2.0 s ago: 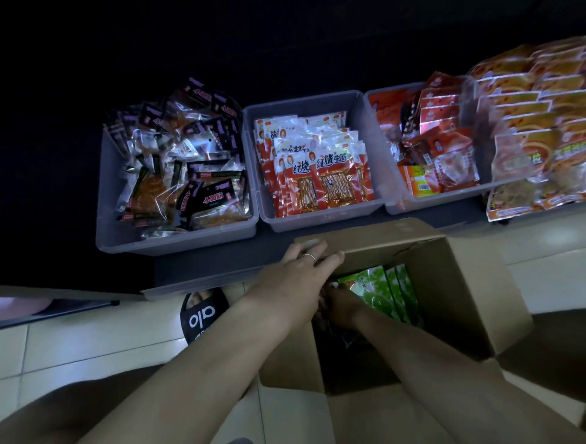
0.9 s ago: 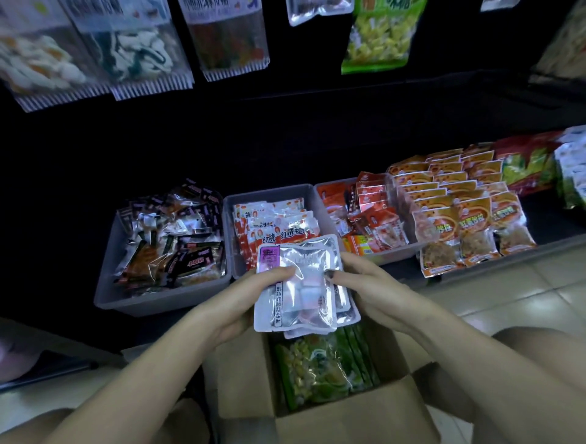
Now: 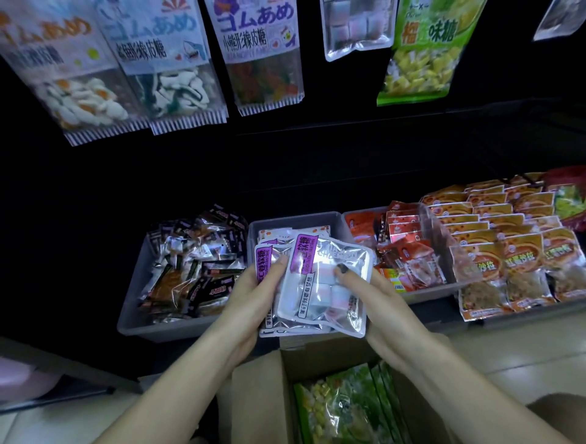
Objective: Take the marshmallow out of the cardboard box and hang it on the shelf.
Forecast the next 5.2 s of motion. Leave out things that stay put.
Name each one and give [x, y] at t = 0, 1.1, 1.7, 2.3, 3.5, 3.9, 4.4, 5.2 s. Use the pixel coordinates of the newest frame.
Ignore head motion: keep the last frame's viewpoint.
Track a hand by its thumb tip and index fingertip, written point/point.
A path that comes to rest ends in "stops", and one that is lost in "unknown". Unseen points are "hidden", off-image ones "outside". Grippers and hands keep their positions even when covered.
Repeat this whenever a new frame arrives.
silver marshmallow pack with purple label: [325, 284] [420, 143] [437, 48] [415, 43] outside stops
silver marshmallow pack with purple label: [272, 291] [315, 227] [329, 190] [332, 187] [310, 182] [307, 200] [311, 206] [326, 191]
silver marshmallow pack with purple label: hidden hidden hidden hidden hidden hidden [306, 156] [276, 206]
left hand: [288, 253]/[294, 257] [325, 191]/[316, 199] [328, 162]/[328, 168] [332, 163]/[331, 169] [313, 162]/[311, 166] [311, 178]/[305, 177] [275, 160]/[299, 177] [273, 170]/[291, 179]
right hand: [338, 271]/[330, 260] [437, 161]/[422, 147] [449, 75]/[448, 58] [424, 67]/[417, 62] [377, 68]/[379, 90] [316, 210]/[342, 203] [341, 206]/[341, 208] [344, 212]/[366, 199]

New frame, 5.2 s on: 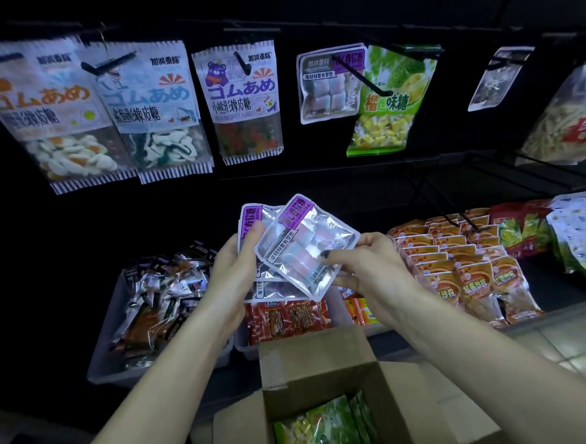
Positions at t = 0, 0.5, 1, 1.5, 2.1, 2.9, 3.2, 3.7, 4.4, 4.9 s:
silver marshmallow pack with purple label: [307, 247] [317, 248] [355, 214] [401, 130] [354, 98] [337, 80] stops
silver marshmallow pack with purple label: [261, 255] [266, 253] [287, 236] [286, 239] [286, 241] [268, 229] [272, 234] [299, 241] [335, 226] [384, 145]
silver marshmallow pack with purple label: [275, 291] [274, 289] [294, 284] [290, 287] [288, 291] [273, 278] [277, 283] [283, 287] [271, 263] [277, 263]
left hand: [258, 223]/[275, 230] [277, 233]/[277, 227] [285, 222]/[288, 224] [279, 225]/[281, 220] [277, 230]/[280, 225] [260, 217]/[262, 212] [265, 222]/[267, 218] [274, 232]/[279, 221] [264, 227]/[266, 245] [269, 228]/[274, 242]
right hand: [322, 261]/[340, 250] [325, 260]/[326, 247] [359, 233]/[350, 215] [394, 160]/[387, 137] [356, 119]/[352, 119] [343, 133]/[345, 140] [311, 204]/[308, 222] [311, 256]/[310, 248] [351, 241]/[348, 230] [395, 160]/[389, 142]

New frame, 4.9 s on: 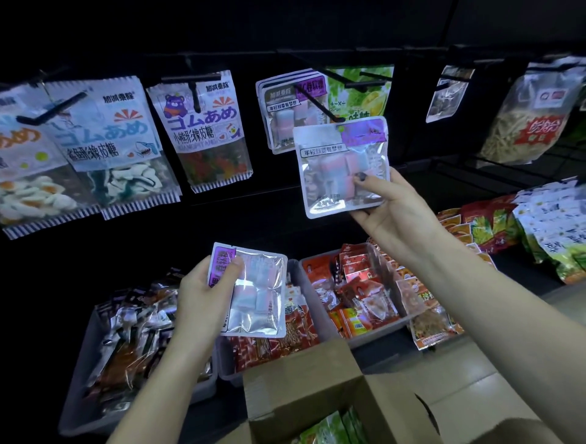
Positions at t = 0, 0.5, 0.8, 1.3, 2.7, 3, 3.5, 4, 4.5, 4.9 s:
silver marshmallow pack with purple label: [343, 167] [341, 160] [325, 148] [297, 118] [356, 76] [356, 76] [356, 76] [356, 76] hidden hidden
silver marshmallow pack with purple label: [249, 291] [248, 291] [245, 291] [237, 285] [353, 185] [354, 160] [351, 157] [320, 135] [301, 118] [301, 116]
left hand: [239, 257]/[244, 271] [239, 257]/[245, 272] [235, 257]/[240, 272] [227, 254]/[233, 268] [327, 205]/[323, 199] [330, 177]/[327, 174] [328, 173]/[328, 164] [302, 149]/[300, 147] [289, 122]/[265, 58] [283, 114]/[260, 68]
right hand: [355, 182]/[349, 163] [352, 172]/[345, 157] [335, 160]/[331, 149] [306, 131]/[313, 134] [363, 191]/[354, 182] [362, 168]/[352, 159] [360, 167]/[348, 157] [327, 145]/[322, 144] [310, 123]/[334, 107] [311, 120]/[313, 113]

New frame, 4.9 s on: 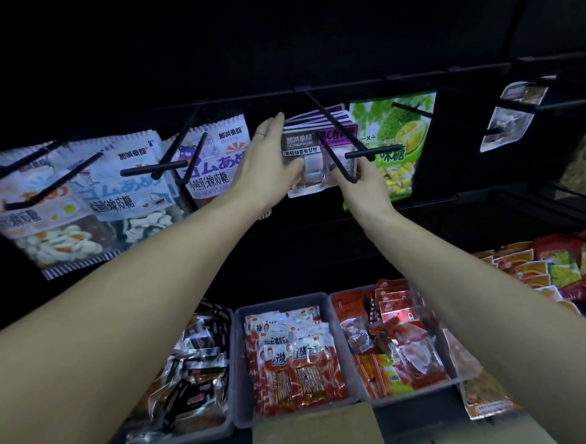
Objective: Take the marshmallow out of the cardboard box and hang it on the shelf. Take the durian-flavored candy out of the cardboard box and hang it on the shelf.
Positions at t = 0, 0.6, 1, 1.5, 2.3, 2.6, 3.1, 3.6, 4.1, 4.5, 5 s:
green durian candy bag: hidden hidden hidden hidden hidden hidden hidden outside outside outside [415, 418]
left hand: [300, 157]/[276, 109] [292, 164]/[275, 126] [292, 355]/[287, 301] outside outside outside outside/[285, 443] outside/[285, 441] outside outside outside
right hand: [332, 162]/[335, 152] [325, 197]/[358, 169] [347, 369]/[354, 353] outside outside outside outside outside outside outside outside/[472, 406]

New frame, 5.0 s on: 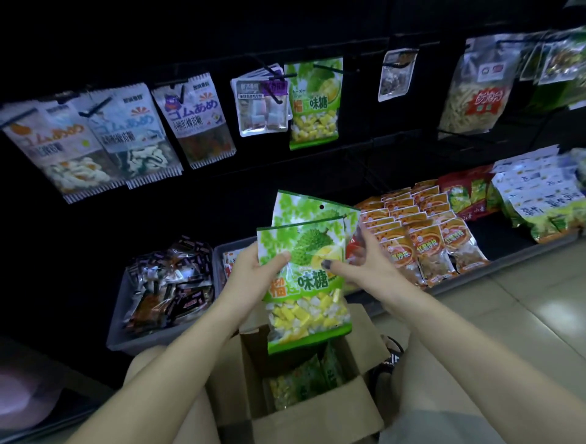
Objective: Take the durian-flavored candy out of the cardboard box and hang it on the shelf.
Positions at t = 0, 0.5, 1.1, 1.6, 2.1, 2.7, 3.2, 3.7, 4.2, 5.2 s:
green durian candy bag: [304, 284] [338, 240] [368, 170] [363, 152] [363, 150] [361, 150] [358, 152] [346, 149] [329, 131] [333, 150]
green durian candy bag: [317, 218] [383, 96] [435, 4] outside outside [411, 1] [401, 12] [367, 40] [329, 55] [336, 54]
left hand: [287, 251]/[291, 244] [317, 201]/[308, 181] [346, 139]/[336, 123] [344, 123]/[337, 111] [343, 121]/[336, 110] [343, 123]/[338, 110] [339, 126]/[333, 113] [329, 123]/[320, 113] [314, 108]/[304, 110] [315, 125]/[299, 135]
right hand: [319, 263]/[353, 224] [343, 230]/[349, 205] [369, 164]/[376, 131] [365, 147]/[369, 121] [365, 145]/[368, 121] [363, 148]/[366, 124] [358, 148]/[362, 126] [345, 147]/[354, 122] [331, 129]/[334, 109] [339, 147]/[341, 123]

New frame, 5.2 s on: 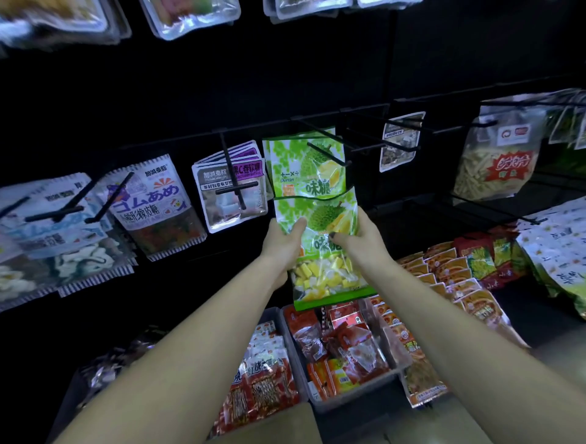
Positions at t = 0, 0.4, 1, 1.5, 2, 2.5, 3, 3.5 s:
green durian candy bag: [322, 249] [327, 265] [359, 233] [357, 238] [345, 225] [311, 185] [308, 183] [306, 189]
left hand: [301, 211]/[282, 216] [299, 224]/[265, 238] [336, 180]/[309, 184] [326, 192]/[311, 203] [317, 180]/[289, 193] [290, 159]/[269, 167] [289, 176]/[267, 180] [276, 327]/[262, 319]
right hand: [332, 237]/[333, 207] [330, 251]/[333, 224] [371, 185]/[367, 183] [366, 190]/[363, 190] [355, 180]/[354, 186] [323, 157]/[327, 163] [330, 185]/[340, 187] [319, 317]/[322, 306]

